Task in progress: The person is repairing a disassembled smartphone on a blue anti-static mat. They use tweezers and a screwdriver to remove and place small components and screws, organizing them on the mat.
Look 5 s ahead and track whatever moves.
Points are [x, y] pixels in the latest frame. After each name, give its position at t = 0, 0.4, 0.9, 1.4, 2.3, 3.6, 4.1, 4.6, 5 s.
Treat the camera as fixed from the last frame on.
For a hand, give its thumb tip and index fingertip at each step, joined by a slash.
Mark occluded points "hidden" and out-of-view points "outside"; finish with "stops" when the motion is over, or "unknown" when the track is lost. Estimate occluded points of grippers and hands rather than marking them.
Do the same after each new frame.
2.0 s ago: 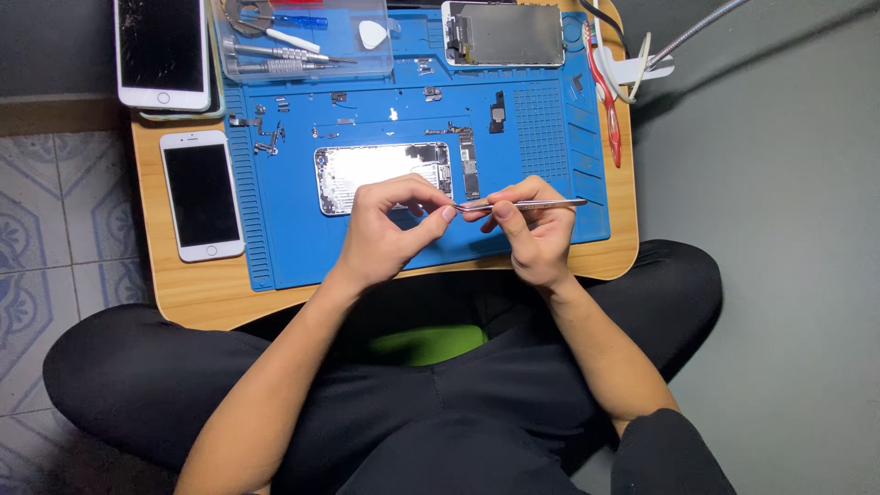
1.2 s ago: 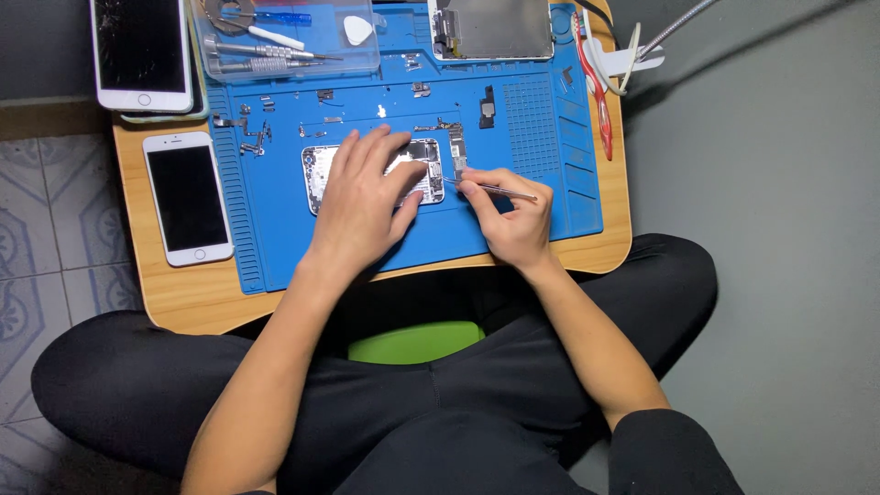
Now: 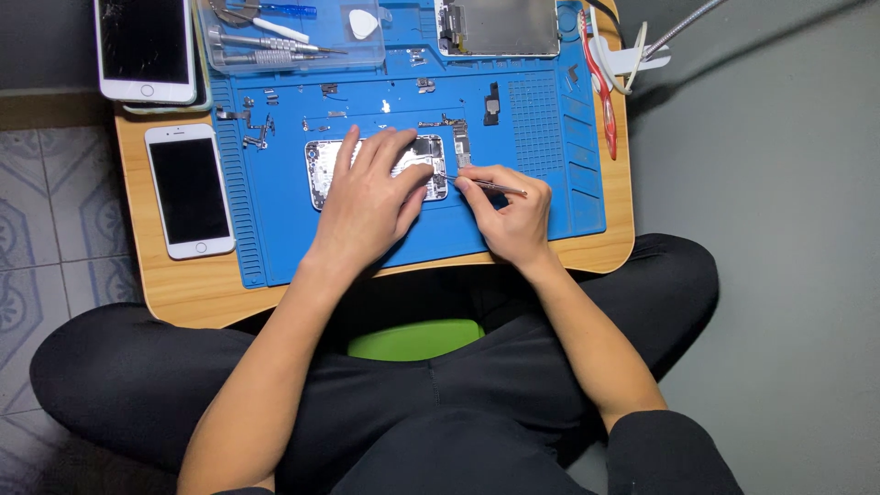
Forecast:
curved metal tweezers: [490, 187] [492, 186] [495, 186] [493, 197] [488, 196] [554, 95] [553, 104] [551, 114] [551, 114]
small blue screwdriver: [280, 11] [280, 11] [280, 11] [280, 11] [280, 11] [280, 11] [280, 11] [280, 11] [308, 8]
right hand: [462, 174]/[458, 174] [464, 174]/[460, 173] [466, 171]/[463, 172] [464, 177]/[457, 181] [461, 179]/[455, 182] [549, 107]/[551, 92] [499, 97]/[494, 86] [310, 15]/outside [332, 13]/[337, 9]

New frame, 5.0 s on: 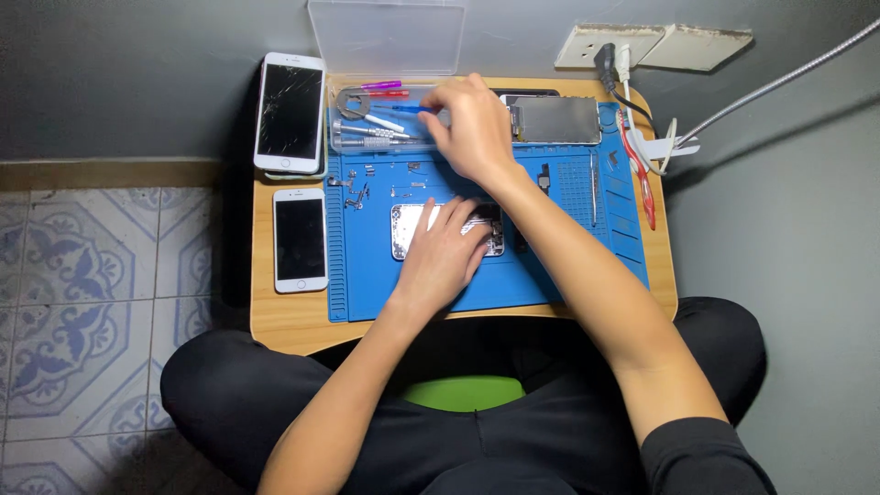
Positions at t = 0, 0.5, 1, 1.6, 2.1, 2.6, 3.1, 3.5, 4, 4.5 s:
small blue screwdriver: [404, 109] [584, 173] [577, 195] [533, 211] [518, 220] [516, 220] [513, 223] [512, 227] [510, 229] [505, 225]
right hand: [423, 113]/[426, 110] [583, 169]/[593, 153] [572, 201]/[586, 179] [518, 220]/[547, 194] [508, 228]/[527, 205] [506, 229]/[522, 208] [505, 231]/[519, 210] [509, 228]/[515, 218] [500, 226]/[505, 223] [503, 223]/[499, 220]

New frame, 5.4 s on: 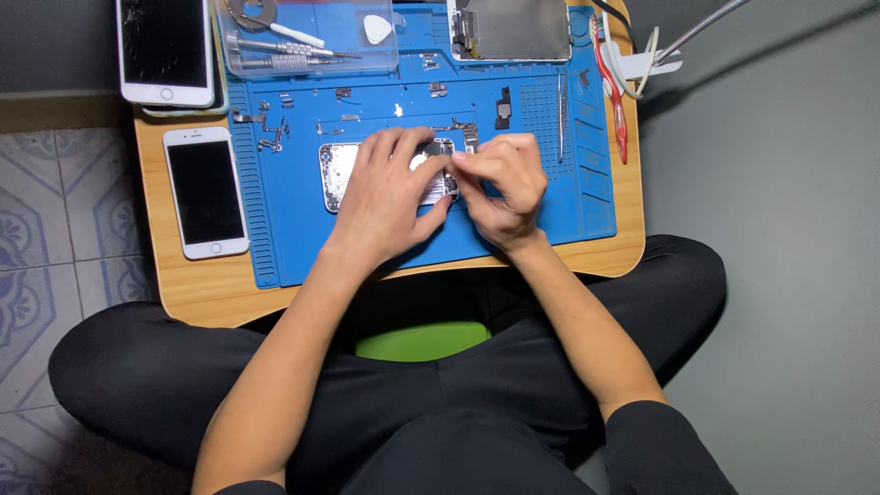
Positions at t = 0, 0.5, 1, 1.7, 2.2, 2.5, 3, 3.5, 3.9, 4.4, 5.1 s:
small blue screwdriver: [458, 165] [465, 156] [460, 158] [458, 156] [460, 162] [460, 161] [461, 161] [466, 157] [532, 141] [540, 141] [333, 10]
right hand: [452, 164]/[453, 158] [460, 157]/[457, 148] [455, 156]/[458, 155] [449, 157]/[454, 152] [452, 160]/[461, 161] [451, 162]/[460, 164] [452, 159]/[464, 164] [455, 154]/[470, 157] [520, 126]/[550, 116] [537, 120]/[556, 138] [337, 11]/[331, 2]

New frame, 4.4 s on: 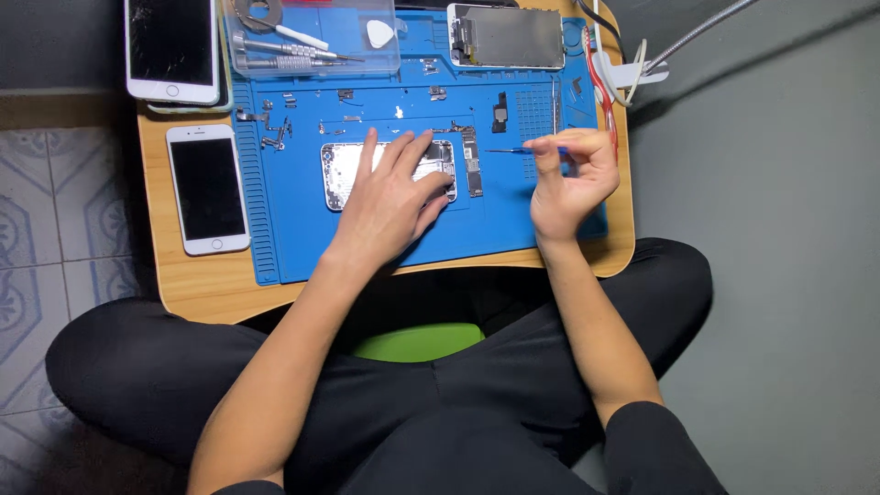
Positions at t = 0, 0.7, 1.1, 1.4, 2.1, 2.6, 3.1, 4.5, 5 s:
curved metal tweezers: [555, 114] [555, 114] [555, 114] [555, 114] [560, 118] [578, 149] [572, 162] [470, 236] [469, 237]
small blue screwdriver: [539, 150] [339, 21] [309, 27] stops
left hand: [445, 198]/[444, 183] [442, 200]/[439, 179] [443, 202]/[432, 182] [444, 202]/[443, 171] [446, 203]/[443, 166] [451, 205]/[442, 173] [449, 206]/[443, 175] [430, 185]/[429, 186] [427, 186]/[432, 176]
right hand: [536, 129]/[554, 147] [345, 23]/[339, 13] [321, 29]/[316, 25] [360, 17]/[355, 11] [554, 111]/[560, 103] [586, 120]/[566, 115] [543, 161]/[538, 152] [444, 234]/[445, 239] [443, 235]/[444, 240]

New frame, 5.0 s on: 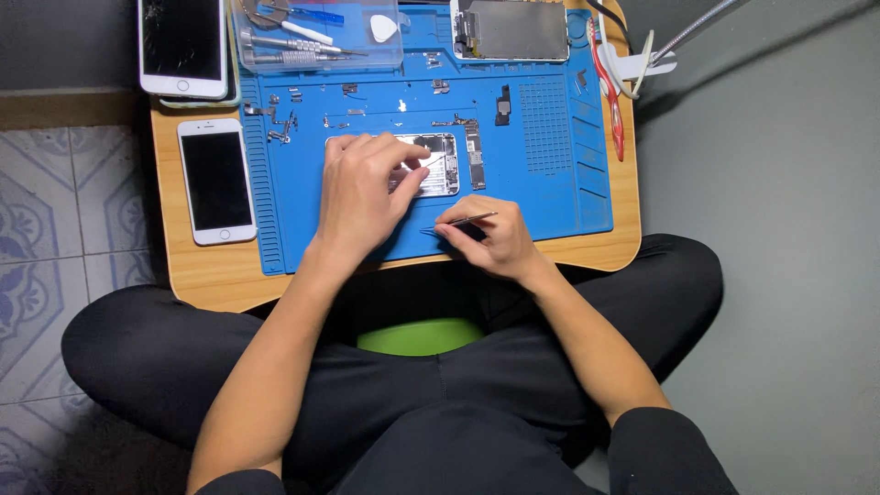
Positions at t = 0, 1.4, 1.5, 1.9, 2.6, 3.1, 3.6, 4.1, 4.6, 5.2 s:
curved metal tweezers: [462, 221] [509, 195] [508, 195] [516, 204] [533, 187] [549, 167] [553, 157] [532, 165] [533, 181] [516, 215]
left hand: [422, 171]/[427, 161] [449, 187]/[453, 181] [449, 184]/[452, 181] [458, 181]/[462, 176] [444, 164]/[448, 165] [448, 167]/[452, 163] [448, 177]/[453, 167] stops
right hand: [437, 220]/[438, 225] [476, 186]/[474, 188] [474, 185]/[472, 187] [481, 189]/[478, 193] [501, 169]/[495, 170] [513, 146]/[511, 151] [533, 153]/[522, 158] [512, 161]/[502, 166] [497, 173]/[496, 173] [475, 193]/[472, 195]

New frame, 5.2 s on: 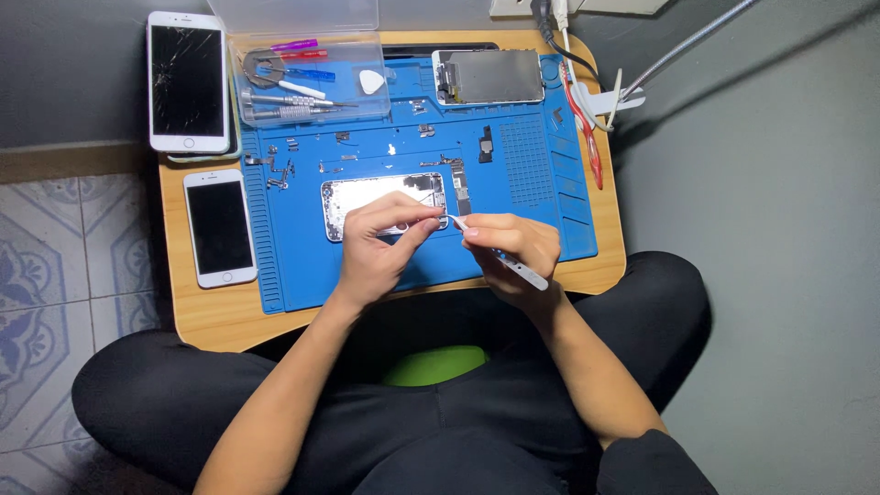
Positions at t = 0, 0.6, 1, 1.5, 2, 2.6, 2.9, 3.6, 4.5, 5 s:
curved metal tweezers: [502, 256] [499, 255] [501, 245] [501, 225] [511, 212] [486, 203] [481, 203] [481, 205] [547, 159] [542, 142]
left hand: [440, 220]/[445, 209] [441, 220]/[445, 210] [440, 225]/[441, 217] [436, 227]/[436, 225] [437, 223]/[433, 226] [437, 228]/[430, 203] stops
right hand: [463, 236]/[460, 238] [463, 239]/[456, 239] [463, 232]/[462, 237] [471, 224]/[471, 228] [482, 209]/[478, 212] [459, 196]/[456, 198] [458, 196]/[455, 198] [458, 197]/[455, 199] [552, 152]/[535, 136] [539, 140]/[539, 127]

